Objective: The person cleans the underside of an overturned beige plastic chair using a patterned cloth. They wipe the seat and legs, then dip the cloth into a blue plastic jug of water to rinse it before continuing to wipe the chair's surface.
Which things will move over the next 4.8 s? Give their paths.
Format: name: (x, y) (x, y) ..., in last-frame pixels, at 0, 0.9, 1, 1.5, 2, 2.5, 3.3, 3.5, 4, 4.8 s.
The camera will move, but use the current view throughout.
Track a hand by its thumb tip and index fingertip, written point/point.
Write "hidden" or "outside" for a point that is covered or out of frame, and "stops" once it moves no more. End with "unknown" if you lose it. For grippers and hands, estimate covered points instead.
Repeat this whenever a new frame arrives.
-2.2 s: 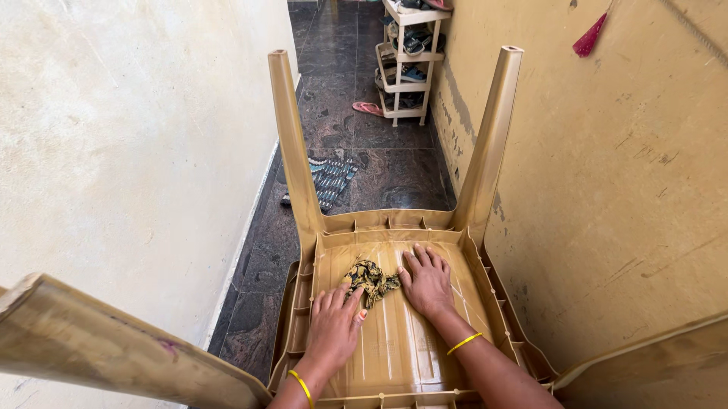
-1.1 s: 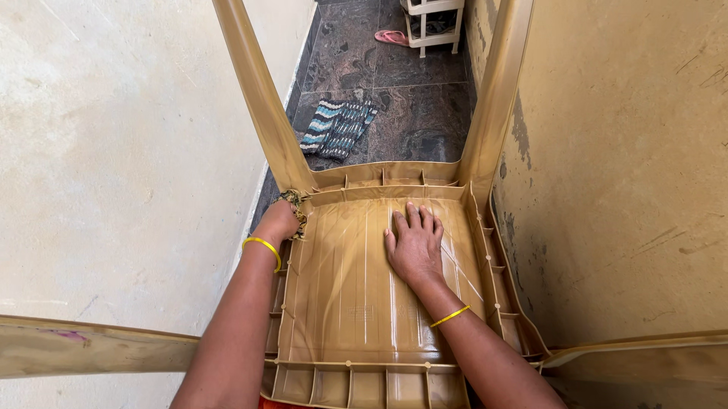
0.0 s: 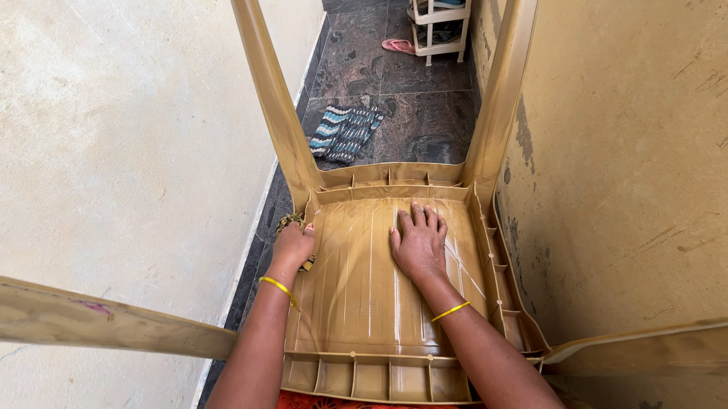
yellow and black patterned cloth: (293, 233) (287, 224) (295, 204) (307, 203) (295, 311) (331, 247) (374, 202) (451, 200) (482, 296) (360, 274)
left hand: (310, 226)/(299, 230) (272, 213)/(276, 208) (294, 201)/(288, 197) (325, 226)/(322, 215) (310, 339)/(321, 333) (305, 250)/(291, 227) (306, 255)/(296, 252) (309, 256)/(299, 255) (312, 260)/(298, 257) (299, 247)/(301, 256)
right hand: (394, 230)/(404, 211) (394, 228)/(404, 209) (394, 228)/(404, 210) (397, 229)/(405, 211) (394, 229)/(403, 210) (398, 229)/(406, 210) (368, 222)/(374, 203) (434, 220)/(449, 206) (484, 328)/(474, 304) (336, 313)/(331, 288)

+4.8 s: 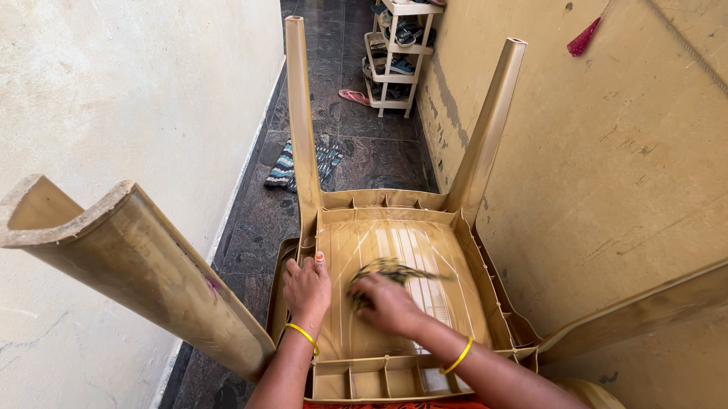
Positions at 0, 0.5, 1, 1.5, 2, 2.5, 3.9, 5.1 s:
yellow and black patterned cloth: (381, 278) (437, 320) (405, 260) (431, 230) (461, 325) (342, 328) (467, 216) (487, 256)
left hand: (320, 255)/(312, 266) (322, 253)/(311, 264) (324, 256)/(310, 264) (374, 270)/(359, 241) (382, 275)/(372, 249) (351, 246)/(341, 225) (405, 318)/(407, 282) (405, 318)/(409, 283)
right hand: (361, 314)/(355, 292) (468, 343)/(466, 343) (430, 252)/(413, 239) (430, 246)/(439, 240) (484, 344)/(487, 341) (351, 318)/(354, 319) (486, 247)/(471, 217) (498, 268)/(506, 250)

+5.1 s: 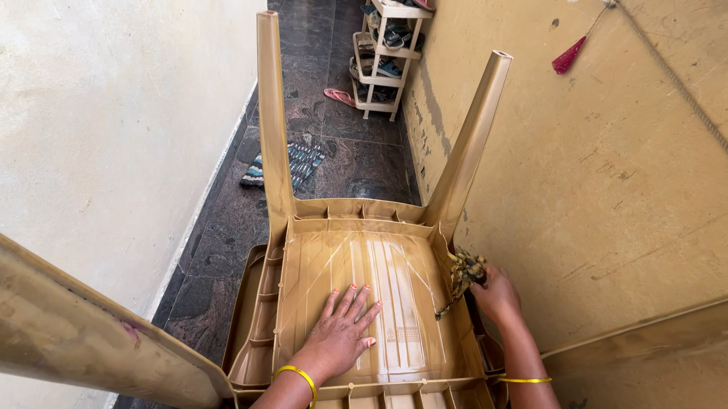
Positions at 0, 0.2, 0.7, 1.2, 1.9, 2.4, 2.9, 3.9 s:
yellow and black patterned cloth: (464, 273) (455, 265) (460, 272) (455, 271) (472, 304) (483, 331) (485, 306) (447, 196)
left hand: (374, 342)/(380, 303) (374, 340)/(379, 302) (373, 340)/(379, 301) (373, 341)/(378, 302) (372, 339)/(378, 301) (364, 344)/(375, 304) (344, 304)/(344, 267) (351, 313)/(349, 276)
right hand: (475, 286)/(484, 266) (463, 281)/(463, 256) (474, 271)/(472, 247) (471, 278)/(458, 265) (489, 328)/(473, 305) (504, 348)/(485, 341) (502, 290)/(495, 289) (456, 203)/(454, 191)

